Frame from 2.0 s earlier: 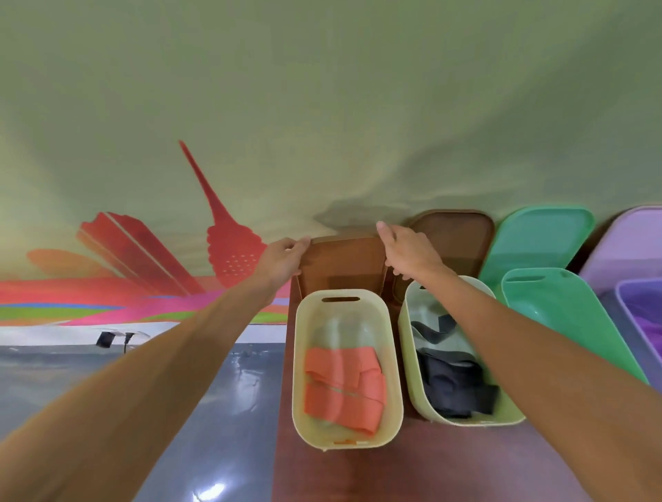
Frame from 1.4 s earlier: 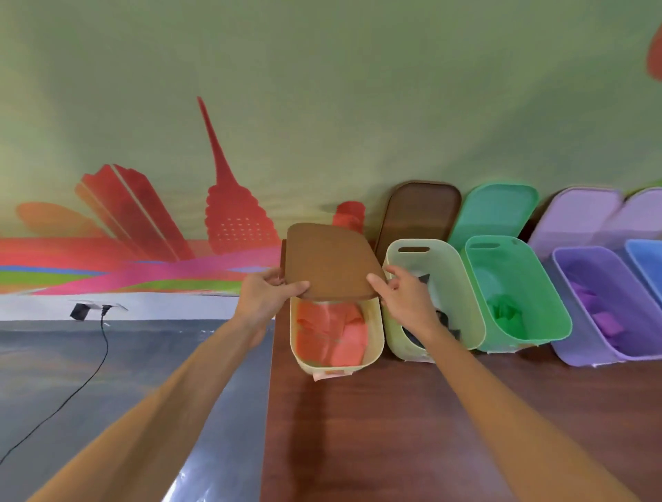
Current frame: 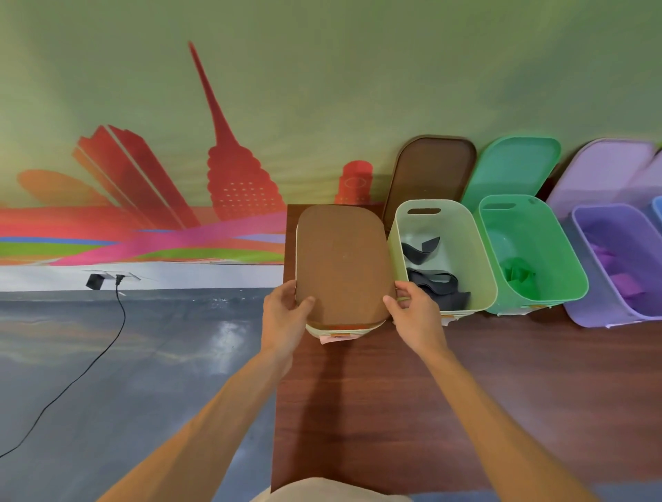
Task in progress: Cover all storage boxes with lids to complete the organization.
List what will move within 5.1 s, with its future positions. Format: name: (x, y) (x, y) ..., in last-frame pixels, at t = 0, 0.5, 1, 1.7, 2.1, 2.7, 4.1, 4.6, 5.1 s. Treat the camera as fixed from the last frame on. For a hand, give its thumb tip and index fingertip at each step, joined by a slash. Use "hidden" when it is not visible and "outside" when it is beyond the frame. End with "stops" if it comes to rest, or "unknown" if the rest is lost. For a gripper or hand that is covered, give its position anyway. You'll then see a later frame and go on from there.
brown lid: (430, 176) (430, 176) (430, 176) (430, 176) (431, 175) (450, 180) (444, 254) (449, 257) (455, 258)
left hand: (310, 300)/(306, 284) (308, 313)/(296, 292) (335, 276)/(329, 252) (431, 153)/(413, 141) (424, 146)/(407, 143) (434, 159)/(420, 170) (420, 299)/(404, 291) (428, 305)/(405, 282) (475, 274)/(463, 254)
right hand: (386, 295)/(394, 279) (379, 310)/(387, 288) (409, 284)/(412, 277) (493, 156)/(490, 152) (468, 142)/(470, 143) (497, 143)/(496, 169) (482, 297)/(493, 282) (486, 301)/(495, 286) (552, 282)/(542, 277)

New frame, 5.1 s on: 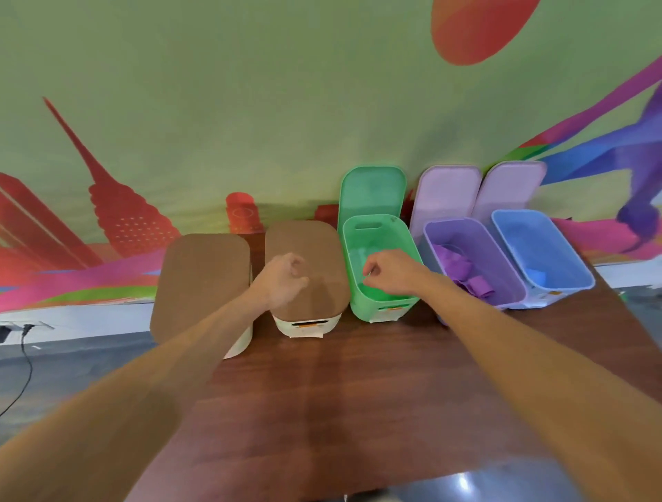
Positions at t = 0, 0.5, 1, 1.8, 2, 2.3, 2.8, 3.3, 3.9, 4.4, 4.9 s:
green lid: (371, 195) (371, 195) (374, 195) (388, 212) (391, 239) (388, 254) (381, 262) stops
left hand: (305, 278)/(301, 263) (364, 212)/(348, 204) (364, 180)/(346, 171) (377, 199)/(367, 203) (375, 249)/(361, 242) (376, 282)/(364, 275) (372, 297)/(363, 300) (371, 298)/(362, 300) (408, 260)/(395, 253) (465, 198)/(441, 186) (441, 179)/(420, 177)
right hand: (368, 279)/(366, 277) (421, 199)/(418, 201) (402, 179)/(405, 176) (420, 218)/(419, 218) (424, 259)/(429, 251) (425, 274)/(421, 267) (420, 286)/(416, 271) (425, 287)/(419, 275) (463, 260)/(459, 267) (516, 186)/(507, 188) (478, 181)/(478, 182)

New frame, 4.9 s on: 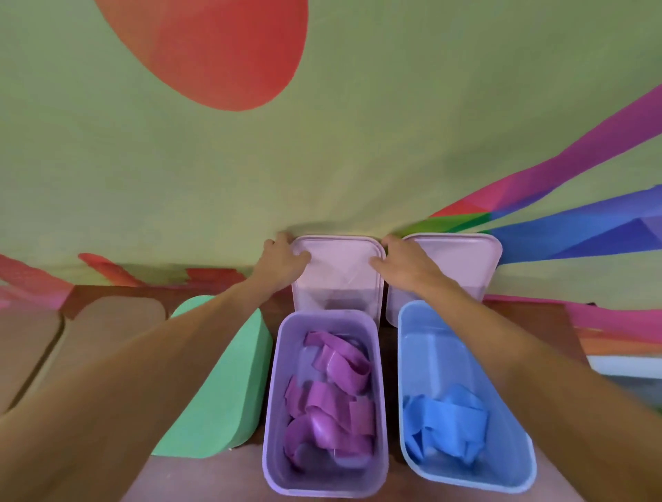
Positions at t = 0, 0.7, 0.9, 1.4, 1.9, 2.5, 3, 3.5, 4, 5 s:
pale pink lid: (338, 275) (330, 331) (331, 357) (329, 394) (327, 397) (326, 398) (331, 409) stops
pale pink lid: (451, 269) (451, 269) (451, 269) (451, 269) (451, 269) (451, 269) (451, 269) (443, 268) (451, 284) (457, 385)
left hand: (307, 255)/(292, 246) (283, 341)/(272, 332) (278, 403)/(250, 373) (274, 468)/(273, 437) (271, 471)/(267, 429) (275, 471)/(269, 434) (354, 425)/(349, 386) (413, 266)/(398, 244) (420, 252)/(411, 272) (431, 476)/(415, 458)
right hand: (373, 258)/(385, 256) (382, 334)/(387, 347) (383, 397)/(389, 380) (370, 470)/(382, 446) (366, 480)/(380, 449) (366, 482)/(387, 446) (452, 432)/(455, 430) (504, 264)/(502, 256) (531, 251)/(519, 276) (521, 485)/(539, 439)

